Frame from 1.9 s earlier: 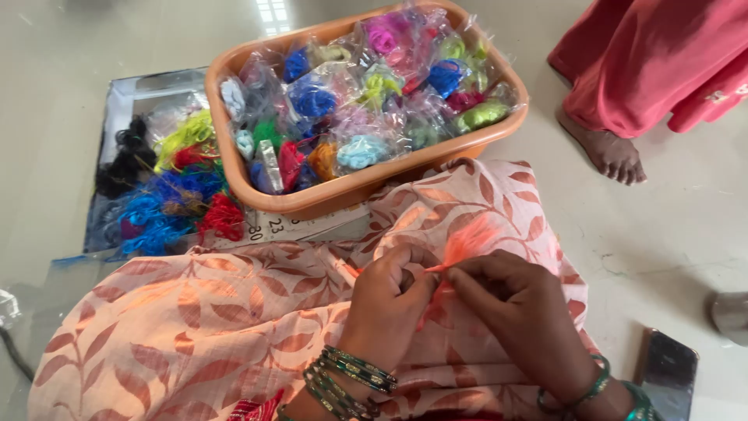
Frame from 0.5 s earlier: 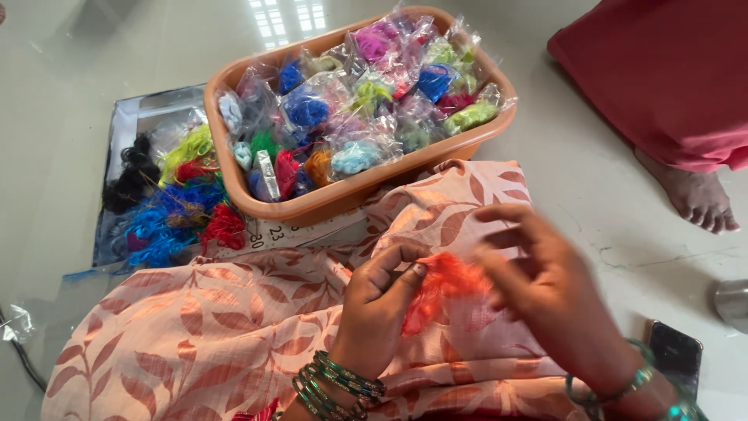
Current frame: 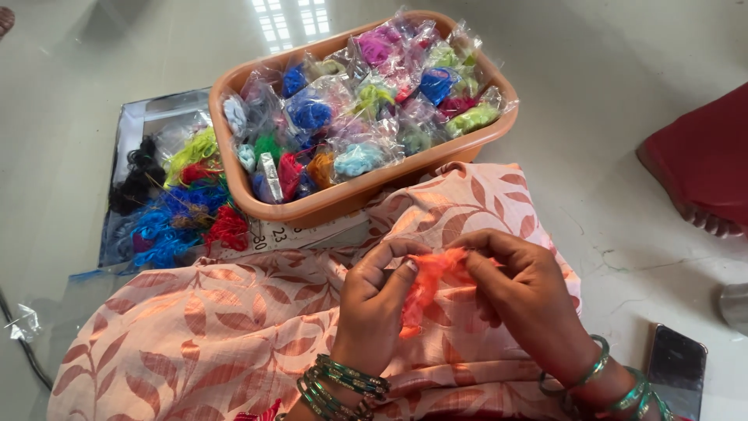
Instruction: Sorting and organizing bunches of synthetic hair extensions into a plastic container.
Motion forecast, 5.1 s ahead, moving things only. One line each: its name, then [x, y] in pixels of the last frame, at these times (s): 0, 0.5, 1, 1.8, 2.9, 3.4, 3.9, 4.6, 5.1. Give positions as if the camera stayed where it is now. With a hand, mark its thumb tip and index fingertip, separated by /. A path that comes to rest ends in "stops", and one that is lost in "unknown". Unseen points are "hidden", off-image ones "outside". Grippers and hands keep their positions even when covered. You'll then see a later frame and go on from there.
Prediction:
orange fiber bunch: [430, 275] [428, 280] [432, 275] [409, 286] [430, 258] [433, 260] [422, 249] [419, 258] [443, 266]
left hand: [414, 262]/[429, 256] [417, 264]/[431, 259] [416, 278]/[432, 273] [387, 289]/[383, 295] [410, 274]/[397, 232] [399, 277]/[387, 227] [403, 275]/[403, 230] [399, 274]/[386, 227] [409, 278]/[406, 230]
right hand: [469, 259]/[454, 255] [450, 268]/[432, 250] [461, 261]/[451, 234] [431, 287]/[419, 265] [475, 258]/[463, 246] [476, 233]/[478, 207] [442, 242]/[446, 208] [453, 283]/[442, 263] [495, 247]/[485, 223]

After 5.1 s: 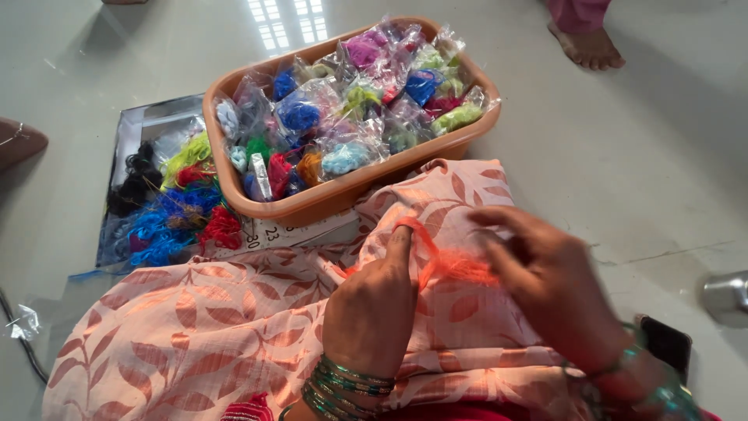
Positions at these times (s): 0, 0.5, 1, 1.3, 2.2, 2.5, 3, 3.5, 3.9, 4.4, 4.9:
orange fiber bunch: [435, 262] [438, 263] [441, 262] [442, 276] [436, 293] [446, 279] [425, 285] [429, 273] [452, 257] [432, 268] [440, 260]
left hand: [402, 274]/[399, 228] [393, 277]/[400, 230] [410, 285]/[406, 225] [404, 287]/[399, 222] [413, 299]/[397, 226] [409, 294]/[396, 231] [393, 272]/[386, 257] [410, 272]/[418, 257] [437, 263]/[431, 262] [423, 258]/[420, 264] [418, 275]/[428, 274]
right hand: [485, 244]/[476, 222] [487, 237]/[490, 211] [469, 232]/[463, 207] [505, 221]/[517, 196] [473, 317]/[476, 288] [541, 246]/[537, 231] [478, 288]/[468, 270] [498, 234]/[493, 198] [476, 296]/[471, 297] [454, 269]/[448, 274] [459, 266]/[457, 242]

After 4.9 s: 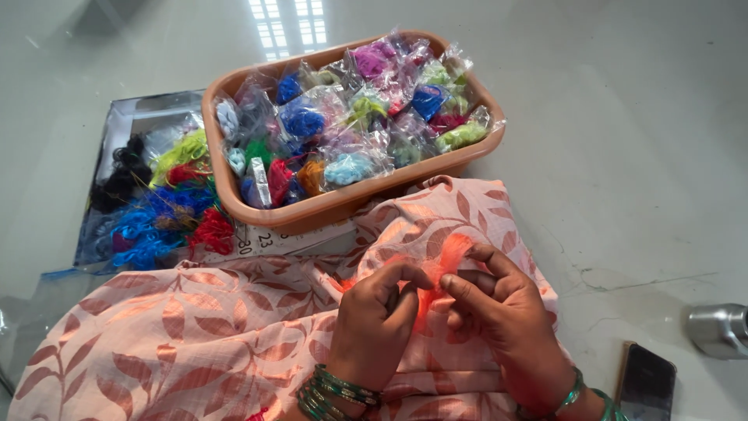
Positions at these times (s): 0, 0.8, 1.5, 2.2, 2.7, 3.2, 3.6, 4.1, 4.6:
orange fiber bunch: [435, 275] [452, 297] [466, 291] [464, 294] [469, 293] [468, 291] [465, 299] [466, 295] [441, 289]
left hand: [412, 289]/[422, 288] [448, 318]/[447, 251] [457, 305]/[427, 232] [455, 310]/[421, 229] [457, 309]/[426, 233] [455, 306]/[421, 231] [455, 312]/[422, 230] [454, 310]/[427, 231] [412, 273]/[415, 245]
right hand: [454, 282]/[452, 257] [490, 283]/[486, 278] [622, 246]/[613, 231] [517, 254]/[524, 246] [489, 266]/[498, 255] [483, 273]/[488, 259] [472, 281]/[471, 268] [470, 278]/[477, 257] [528, 248]/[531, 222]

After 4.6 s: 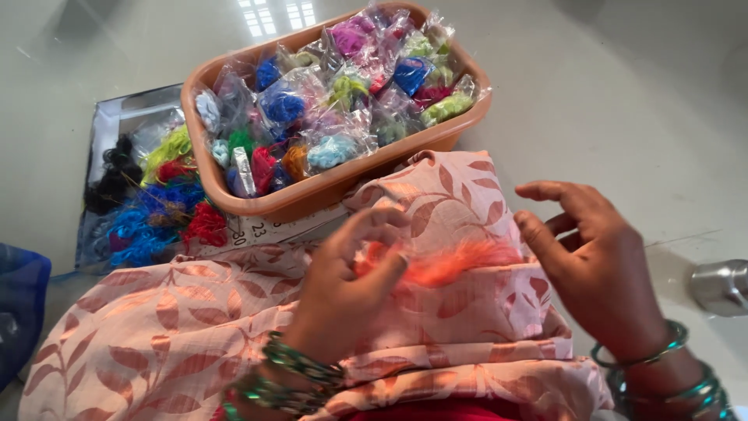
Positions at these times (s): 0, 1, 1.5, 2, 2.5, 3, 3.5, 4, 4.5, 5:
orange fiber bunch: [435, 269] [433, 268] [412, 284] [452, 260] [410, 269] [433, 241] [422, 255] [502, 235] [439, 256] [445, 236]
left hand: [404, 255]/[406, 226] [387, 239]/[386, 275] [412, 256]/[398, 303] [424, 252]/[411, 290] [417, 294]/[421, 276] [374, 259]/[390, 285] [393, 279]/[407, 308] [395, 272]/[409, 304] [384, 273]/[398, 307] [378, 275]/[387, 304]
right hand: [523, 221]/[525, 193] [582, 200]/[552, 186] [451, 280]/[432, 268] [514, 240]/[512, 181] [439, 249]/[431, 235] [562, 195]/[576, 146] [455, 198]/[448, 168] [395, 270]/[356, 216] [542, 212]/[531, 151] [545, 185]/[511, 152]

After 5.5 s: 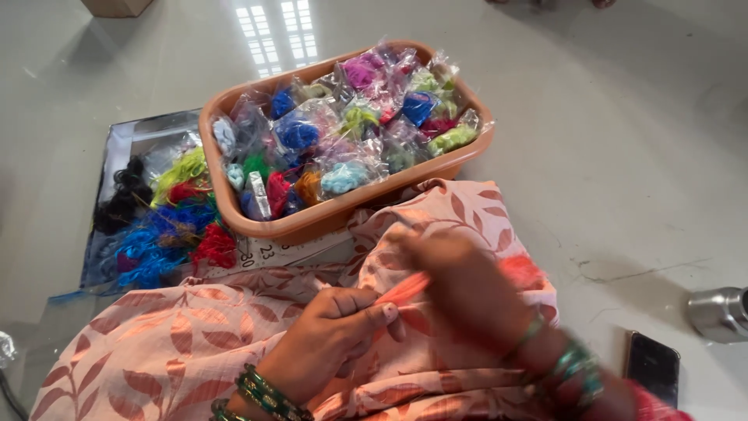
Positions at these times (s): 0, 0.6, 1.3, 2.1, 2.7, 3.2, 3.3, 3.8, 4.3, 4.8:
orange fiber bunch: [409, 288] [418, 295] [398, 274] [406, 276] [392, 299] [368, 294] [358, 305] [402, 280] [374, 311] [394, 277]
left hand: [387, 308]/[391, 338] [377, 307]/[384, 339] [337, 295]/[344, 322] [340, 303]/[342, 333] [327, 313]/[330, 341] [333, 307]/[338, 332] [326, 309]/[335, 328] [341, 308]/[342, 334] [320, 312]/[326, 341] [322, 303]/[325, 338]
right hand: [419, 275]/[388, 237] [410, 345]/[374, 245] [547, 224]/[532, 199] [530, 229]/[511, 196] [482, 289]/[469, 306] [400, 323]/[373, 253] [371, 338]/[332, 271] [551, 225]/[532, 224] [399, 333]/[363, 286] [518, 233]/[509, 262]

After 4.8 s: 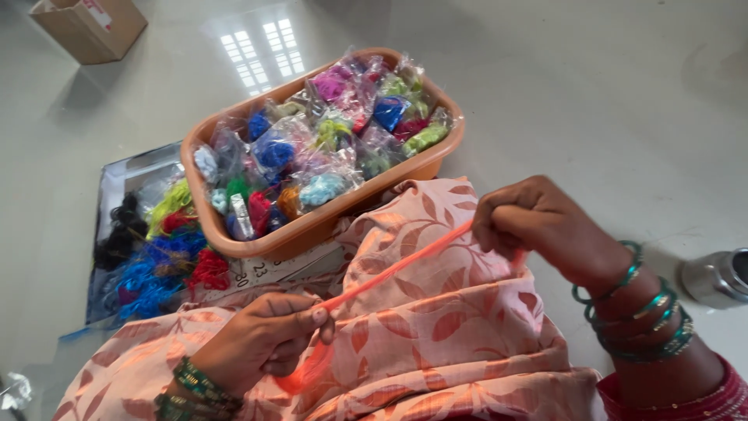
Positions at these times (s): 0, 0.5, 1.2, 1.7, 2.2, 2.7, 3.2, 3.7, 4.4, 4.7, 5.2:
orange fiber bunch: [383, 276] [307, 270] [336, 187] [348, 244] [364, 265] [436, 215] [427, 256] [428, 256] [422, 260] [397, 267] [423, 292]
left hand: [317, 306]/[322, 338] [172, 314]/[198, 304] [295, 258]/[312, 238] [353, 258]/[334, 172] [260, 315]/[252, 288] [385, 231]/[400, 257] [421, 260]/[423, 281] [390, 266]/[383, 291] [373, 267]/[384, 287] [362, 281]/[365, 299] [359, 279]/[370, 299]
right hand: [498, 224]/[492, 253] [467, 180]/[465, 213] [423, 113]/[412, 133] [385, 182]/[391, 202] [435, 159]/[434, 185] [561, 170]/[547, 194] [424, 260]/[408, 205] [495, 262]/[488, 186] [499, 253]/[489, 191] [424, 243]/[406, 209] [636, 310]/[599, 253]

